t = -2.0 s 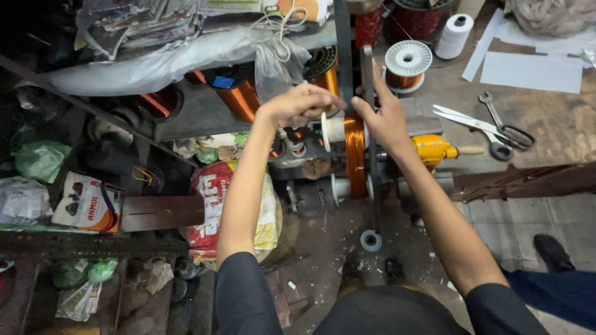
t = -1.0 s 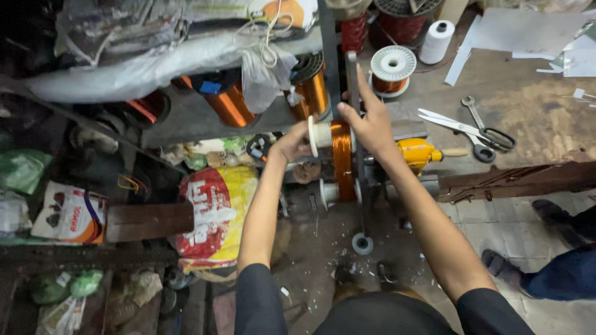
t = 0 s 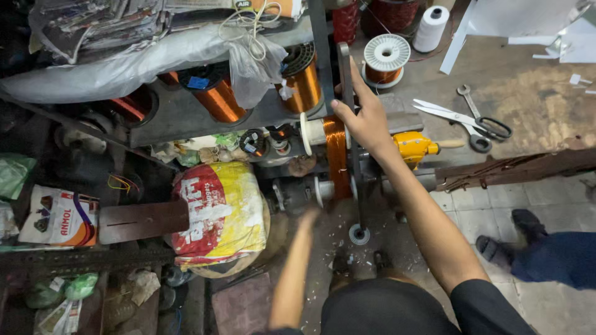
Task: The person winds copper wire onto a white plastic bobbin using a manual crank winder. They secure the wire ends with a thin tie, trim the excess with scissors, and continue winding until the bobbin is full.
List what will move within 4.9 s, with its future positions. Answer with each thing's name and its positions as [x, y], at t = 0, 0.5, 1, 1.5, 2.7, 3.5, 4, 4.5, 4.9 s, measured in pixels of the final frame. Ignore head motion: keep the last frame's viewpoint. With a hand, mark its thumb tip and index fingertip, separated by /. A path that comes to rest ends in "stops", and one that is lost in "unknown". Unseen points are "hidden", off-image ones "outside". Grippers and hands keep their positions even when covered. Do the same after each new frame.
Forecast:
winder arm with white bobbins and copper coil: [339, 156] [337, 155] [339, 154] [339, 154] [346, 156] [343, 153] [340, 166] [335, 170] [334, 169]
left hand: [333, 201]/[339, 206] [311, 98]/[318, 107] [342, 215]/[349, 217] [297, 110]/[309, 120] [316, 193]/[317, 183] [341, 169]/[344, 162] [342, 180]/[339, 172] [336, 184]/[333, 178] [337, 180]/[332, 177]
right hand: [333, 105]/[351, 57] [332, 102]/[350, 55] [334, 104]/[351, 55] [332, 105]/[349, 59] [357, 225]/[351, 221] [357, 260]/[354, 254] [397, 257]/[398, 242] [426, 103]/[412, 92] [399, 104]/[397, 100]

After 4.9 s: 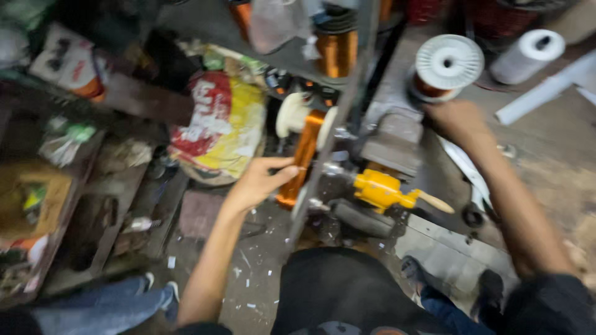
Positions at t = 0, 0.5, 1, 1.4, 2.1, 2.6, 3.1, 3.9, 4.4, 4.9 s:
thin white tie string: [425, 105] [427, 128] [409, 103] [367, 115] [271, 156] [284, 160] [279, 163] [285, 164] [297, 156] [297, 150]
left hand: [295, 171]/[297, 164] [293, 171]/[300, 163] [292, 170]/[295, 160] [290, 168]/[291, 161] [287, 176]/[282, 168] [286, 175]/[282, 166] [287, 175]/[285, 167] [288, 176]/[287, 165] [299, 159]/[309, 145] [299, 154]/[304, 146]
right hand: [431, 120]/[432, 114] [420, 182]/[413, 174] [403, 147]/[401, 137] [392, 132]/[385, 132] [289, 168]/[279, 152] [297, 168]/[293, 154] [288, 175]/[282, 160] [302, 192]/[290, 159] [301, 198]/[293, 155] [306, 176]/[300, 148]

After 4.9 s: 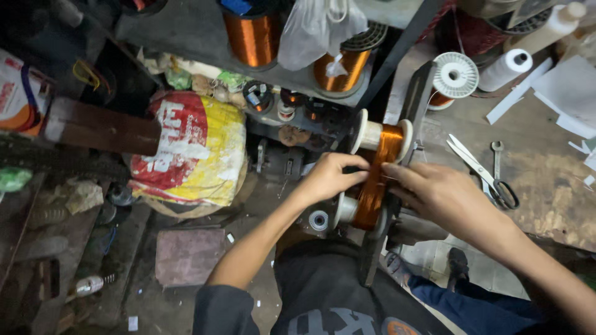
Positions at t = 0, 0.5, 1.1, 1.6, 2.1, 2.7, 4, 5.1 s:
winder arm with white bobbins and copper coil: [379, 176] [395, 182] stops
thin white tie string: [380, 170] [383, 182] [384, 192] [381, 196] [382, 200] [378, 199] [376, 204] [376, 212]
left hand: [366, 174]/[367, 165] [355, 178]/[355, 169] [357, 191]/[359, 181] [355, 193]/[354, 189] [363, 201]/[368, 198] [374, 206]/[371, 199] [366, 212]/[370, 201] [374, 210]/[370, 205]
right hand: [404, 196]/[392, 169] [410, 202]/[405, 186] [406, 202]/[402, 191] [397, 207]/[398, 196] [392, 212]/[393, 199] [385, 211]/[386, 195] [396, 216]/[378, 193] [381, 224]/[377, 202]

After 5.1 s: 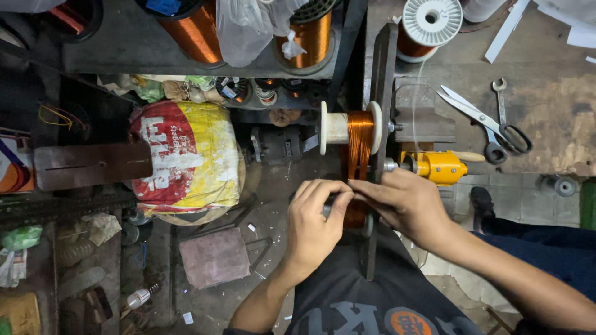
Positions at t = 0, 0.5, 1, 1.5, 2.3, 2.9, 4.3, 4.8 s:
black-handled scissors: [487, 122] [487, 122] [487, 122] [487, 122] [487, 122] [487, 122] [435, 254] [345, 223]
thin white tie string: [354, 193] [363, 181] [364, 179] [365, 183] [358, 181] [372, 186] [364, 172] [365, 168]
left hand: [349, 193]/[344, 188] [356, 185]/[354, 174] [358, 186]/[352, 174] [356, 190]/[351, 178] [343, 180]/[335, 176] [357, 201]/[362, 183] [337, 184]/[333, 185] [345, 185]/[334, 191]
right hand: [363, 202]/[354, 181] [372, 186]/[369, 181] [377, 186]/[374, 170] [376, 185]/[370, 183] [381, 190]/[373, 184] [420, 184]/[422, 179] [427, 293]/[403, 275] [342, 279]/[330, 250]

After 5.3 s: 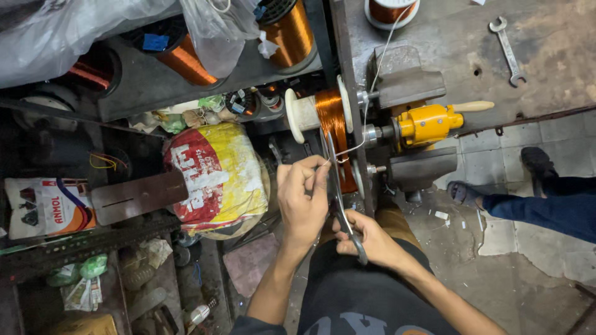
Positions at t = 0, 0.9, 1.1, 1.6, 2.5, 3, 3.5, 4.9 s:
winder arm with white bobbins and copper coil: [336, 140] [336, 140] [336, 140] [336, 140] [339, 111] [331, 128] [329, 113] [326, 137]
black-handled scissors: [339, 200] [346, 218] [438, 260] outside [472, 59] stops
thin white tie string: [352, 149] [348, 142] [379, 102] [462, 30] [427, 21] stops
left hand: [324, 167]/[315, 179] [325, 162]/[312, 181] [389, 158]/[385, 147] [545, 103]/[544, 103] [377, 123]/[313, 108] [361, 139]/[306, 132] [316, 156]/[290, 146] [370, 187]/[335, 185]
right hand: [337, 252]/[335, 230] [358, 274]/[350, 241] [442, 303]/[415, 239] outside [353, 11]/[304, 70] [365, 97]/[308, 108] [348, 7]/[315, 69] [336, 203]/[335, 192]

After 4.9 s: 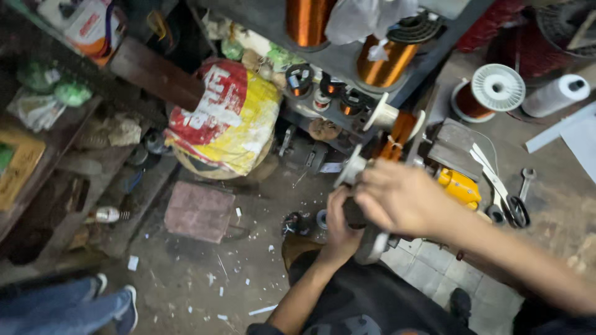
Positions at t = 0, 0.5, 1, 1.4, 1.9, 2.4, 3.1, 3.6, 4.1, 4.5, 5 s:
winder arm with white bobbins and copper coil: [391, 149] [389, 158] [394, 154] [394, 155] [402, 144] [405, 142] [400, 139] [399, 149] [395, 159] [388, 161] [394, 145]
yellow winder's wooden crank handle: [485, 223] [485, 223] [485, 223] [485, 223] [485, 223] [485, 223] [485, 223] [485, 223] [485, 223] [461, 226] [467, 216]
left hand: [374, 215]/[353, 191] [341, 211]/[346, 207] [338, 212]/[340, 215] [335, 212]/[332, 217] [346, 191]/[349, 198] [337, 196]/[343, 198] [347, 200]/[354, 200] [345, 204]/[351, 201] [350, 186]/[356, 192] [346, 190]/[348, 199] [335, 193]/[336, 199]
right hand: [361, 197]/[363, 191] [355, 232]/[376, 215] [358, 232]/[362, 216] [373, 238]/[362, 221] [454, 174]/[453, 160] [385, 188]/[378, 168] [361, 215]/[365, 164] [401, 208]/[372, 163] [494, 161]/[504, 142] [455, 236]/[464, 229] [454, 219]/[461, 217]

